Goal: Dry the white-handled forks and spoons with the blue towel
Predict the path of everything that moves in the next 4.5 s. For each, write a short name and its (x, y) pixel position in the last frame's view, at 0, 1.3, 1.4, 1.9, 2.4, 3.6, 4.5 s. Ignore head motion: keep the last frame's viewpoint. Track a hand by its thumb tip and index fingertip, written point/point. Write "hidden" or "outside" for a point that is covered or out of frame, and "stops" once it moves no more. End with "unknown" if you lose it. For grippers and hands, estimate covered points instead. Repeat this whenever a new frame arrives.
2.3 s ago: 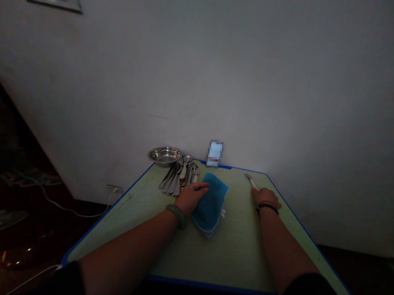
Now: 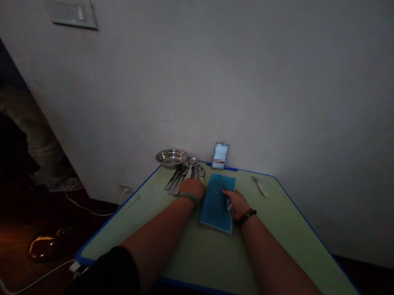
blue towel: (218, 202) (220, 199) (220, 199) (220, 200) (224, 197) (223, 196) (229, 189)
white-handled fork: hidden (213, 194) (213, 194) (213, 196) (214, 197) (215, 191) (212, 180)
left hand: (206, 186)/(200, 186) (212, 195)/(209, 204) (212, 195)/(210, 206) (212, 198)/(208, 208) (213, 200)/(208, 209) (216, 193)/(211, 202) (207, 184)/(212, 186)
right hand: (222, 191)/(221, 185) (224, 184)/(219, 184) (223, 185)/(219, 185) (225, 184)/(219, 186) (230, 183)/(225, 182) (228, 184)/(221, 182) (236, 182)/(230, 178)

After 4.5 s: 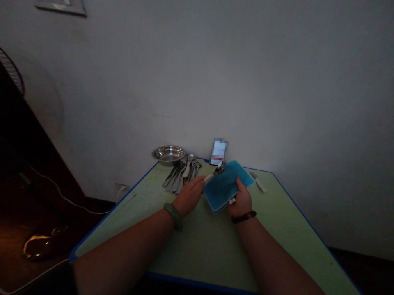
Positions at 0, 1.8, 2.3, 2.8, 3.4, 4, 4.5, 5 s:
white-handled fork: (210, 176) (212, 177) (212, 177) (210, 176) (217, 182) (221, 187) (220, 182) (220, 182)
left hand: (204, 181)/(210, 183) (210, 189)/(209, 178) (212, 189)/(211, 177) (210, 184)/(208, 174) (213, 192)/(215, 180) (216, 194)/(219, 188) (215, 192)/(213, 186) (213, 187)/(211, 195)

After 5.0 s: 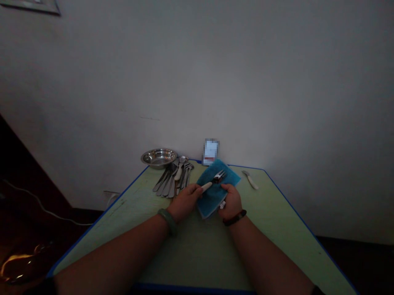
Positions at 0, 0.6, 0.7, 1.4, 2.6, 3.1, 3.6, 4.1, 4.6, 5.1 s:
blue towel: (215, 189) (222, 185) (223, 184) (216, 190) hidden (212, 190) (213, 189) (214, 187) (211, 186) (209, 195)
left hand: (203, 188)/(202, 196) (202, 189)/(200, 197) (201, 189)/(199, 197) (206, 189)/(204, 186) (204, 194)/(209, 188) (203, 191)/(207, 183) (204, 194)/(208, 184) (206, 200)/(210, 189) (206, 197)/(211, 187) (206, 197)/(209, 185)
right hand: (219, 185)/(216, 182) (228, 183)/(226, 176) (230, 182)/(227, 175) (216, 186)/(211, 184) unknown

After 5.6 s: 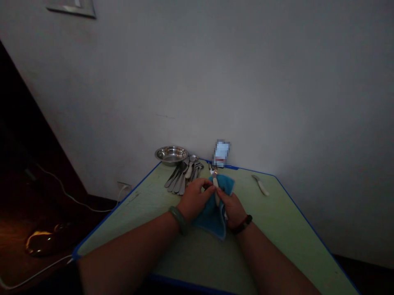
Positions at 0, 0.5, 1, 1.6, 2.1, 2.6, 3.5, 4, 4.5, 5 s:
blue towel: (214, 210) (213, 212) (214, 211) (216, 205) (221, 199) (225, 192) (222, 193) (221, 196) (227, 189) (228, 190)
white-handled fork: (215, 183) (211, 184) (205, 178) (214, 178) (225, 182) (229, 184) (228, 181) (231, 182) (233, 187) (232, 187)
left hand: (214, 187)/(212, 187) (213, 186)/(211, 183) (203, 175)/(203, 175) (217, 188)/(210, 186) (217, 195)/(224, 185) (216, 196)/(221, 191) (218, 196)/(224, 189) (218, 198)/(224, 190) (219, 200)/(226, 193) (221, 201)/(228, 190)
right hand: (218, 190)/(212, 185) (216, 191)/(210, 185) (219, 189)/(212, 187) (222, 188)/(214, 186) (227, 184)/(217, 184) (232, 181)/(224, 180) (228, 184)/(220, 182) (226, 186)/(220, 187) (237, 181)/(228, 182) (235, 182)/(228, 186)

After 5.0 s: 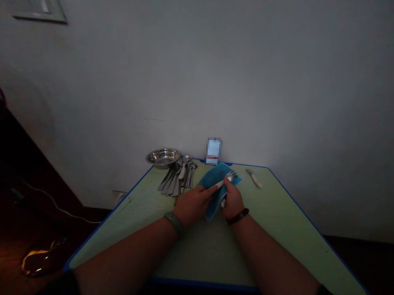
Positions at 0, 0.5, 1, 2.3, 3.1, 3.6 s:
left hand: (212, 198)/(218, 186) (211, 198)/(217, 187) (207, 191)/(212, 182) (208, 195)/(208, 186) (209, 193)/(213, 181) (210, 194)/(214, 183)
right hand: (224, 178)/(218, 182) (223, 183)/(223, 182) (229, 182)/(228, 179) (229, 184)/(229, 183) (224, 187)/(224, 188) unknown

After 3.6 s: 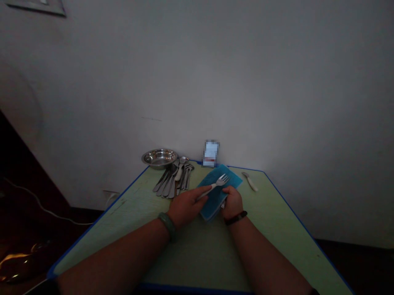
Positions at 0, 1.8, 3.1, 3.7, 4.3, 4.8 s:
white-handled fork: (213, 187) (210, 187) (207, 181) (215, 184) (219, 186) (217, 188)
left hand: (206, 198)/(211, 186) (205, 191)/(201, 204) (201, 188)/(202, 186) (208, 197)/(213, 185) (209, 205)/(217, 190) (207, 204)/(215, 193)

